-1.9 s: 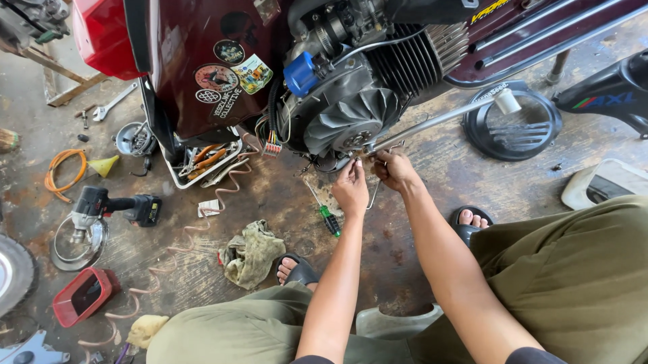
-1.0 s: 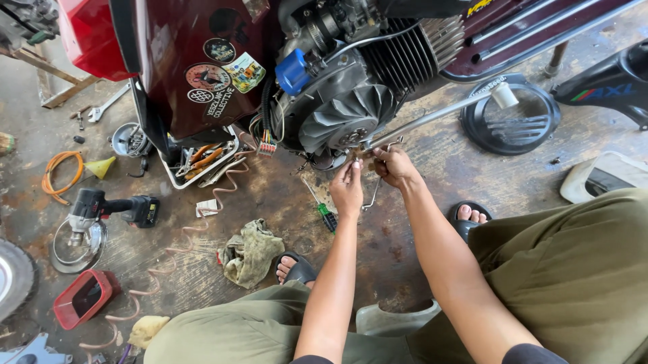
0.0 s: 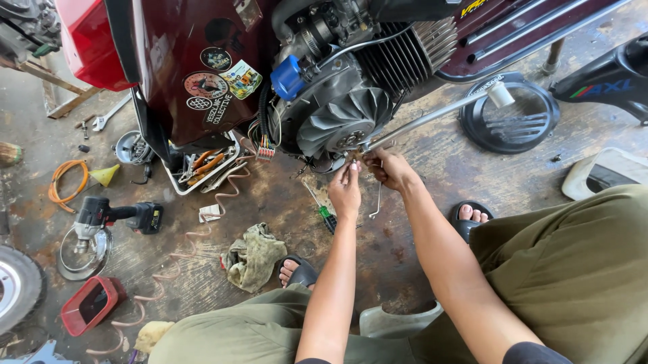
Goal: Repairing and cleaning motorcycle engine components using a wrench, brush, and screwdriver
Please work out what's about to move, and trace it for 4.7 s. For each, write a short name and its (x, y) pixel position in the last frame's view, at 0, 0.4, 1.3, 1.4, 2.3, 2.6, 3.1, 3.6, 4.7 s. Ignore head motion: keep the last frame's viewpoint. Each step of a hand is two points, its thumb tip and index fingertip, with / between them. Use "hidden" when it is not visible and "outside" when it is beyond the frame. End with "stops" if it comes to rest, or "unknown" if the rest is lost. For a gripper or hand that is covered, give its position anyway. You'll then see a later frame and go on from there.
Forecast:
left hand: (356, 167)/(356, 161) (356, 167)/(355, 162) (355, 172)/(351, 169) (355, 173)/(351, 169) (352, 173)/(349, 170) (352, 173)/(349, 170) (352, 172)/(349, 170) (351, 173)/(348, 170) (353, 182)/(350, 182)
right hand: (374, 146)/(369, 154) (373, 149)/(372, 153) (373, 146)/(368, 158) (372, 146)/(367, 157) (372, 146)/(369, 157) (369, 146)/(370, 155) (370, 153)/(369, 154) (370, 152)/(370, 158) (386, 151)/(382, 160)

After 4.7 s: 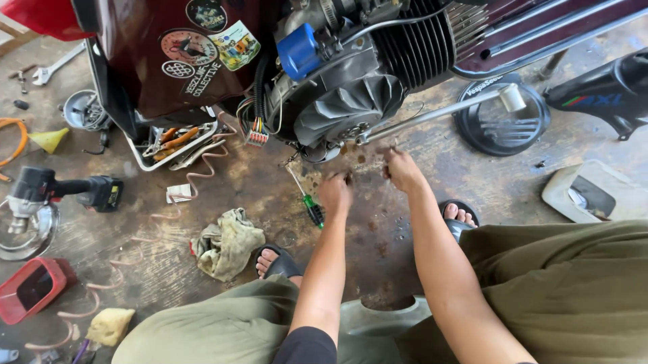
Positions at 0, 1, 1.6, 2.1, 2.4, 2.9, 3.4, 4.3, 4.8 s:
left hand: (350, 177)/(347, 177) (354, 163)/(353, 158) (355, 159)/(354, 157) (358, 158)/(358, 154) (357, 161)/(358, 155) (357, 160)/(359, 153) (357, 155)/(363, 151) (349, 156)/(354, 155) (348, 154)/(351, 148)
right hand: (388, 148)/(383, 157) (370, 148)/(372, 155) (370, 146)/(367, 147) (371, 146)/(372, 149) (365, 145)/(372, 147) (370, 145)/(373, 152) (385, 143)/(381, 142) (373, 142)/(370, 150) (372, 138)/(369, 144)

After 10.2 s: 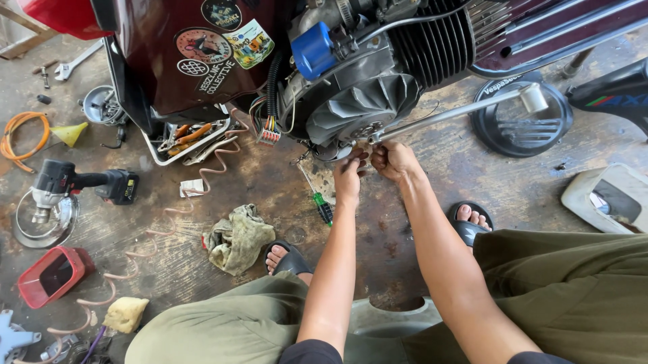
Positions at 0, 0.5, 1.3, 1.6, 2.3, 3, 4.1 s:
small metal bolt: hidden hidden hidden hidden (383, 158) (381, 165) (390, 172)
left hand: (359, 159)/(362, 149) (358, 159)/(362, 149) (363, 159)/(367, 152) (362, 161)/(366, 152) (372, 158)/(377, 154) (379, 164)/(382, 161) (389, 178)/(391, 167)
right hand: (379, 140)/(378, 145) (383, 141)/(384, 142) (378, 147)/(386, 151) (382, 151)/(391, 147) (390, 167)/(381, 161) (390, 170)/(382, 167) (401, 185)/(395, 171)

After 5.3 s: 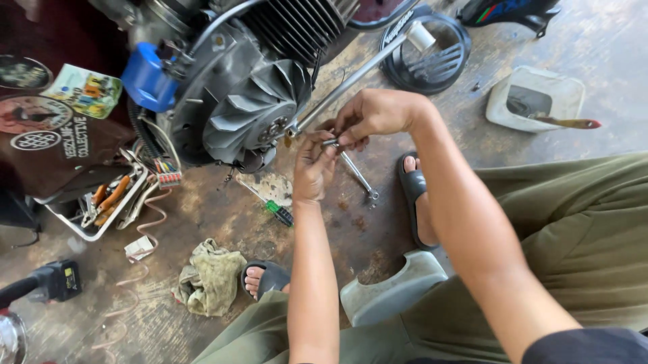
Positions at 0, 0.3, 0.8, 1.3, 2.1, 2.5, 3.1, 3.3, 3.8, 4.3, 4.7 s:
small metal bolt: (331, 143) (414, 116) (500, 120) (488, 118) hidden hidden hidden (391, 139) stops
white plastic cleaning tub: (535, 100) (535, 100) (532, 123) (505, 123) (450, 131) (401, 138) stops
red-tipped wooden paintbrush: (565, 122) (565, 122) (565, 122) (565, 122) (565, 122) (565, 122) (565, 122) (435, 149) (421, 135) (443, 127) (445, 126)
left hand: (333, 144)/(329, 134) (385, 147)/(387, 140) (477, 136)/(464, 132) (464, 132)/(452, 130) (408, 145)/(401, 144) (368, 154)/(361, 154) (399, 143)/(400, 126) (393, 141)/(397, 133) (388, 146)/(389, 140) stops
right hand: (343, 145)/(339, 138) (430, 114)/(429, 116) (513, 125)/(507, 120) (493, 123)/(497, 124) (456, 127)/(457, 124) (417, 142)/(414, 136) (416, 141)/(412, 126) (437, 186)/(430, 157) (417, 149)/(416, 135) (444, 135)/(440, 127) (440, 139)/(437, 129)

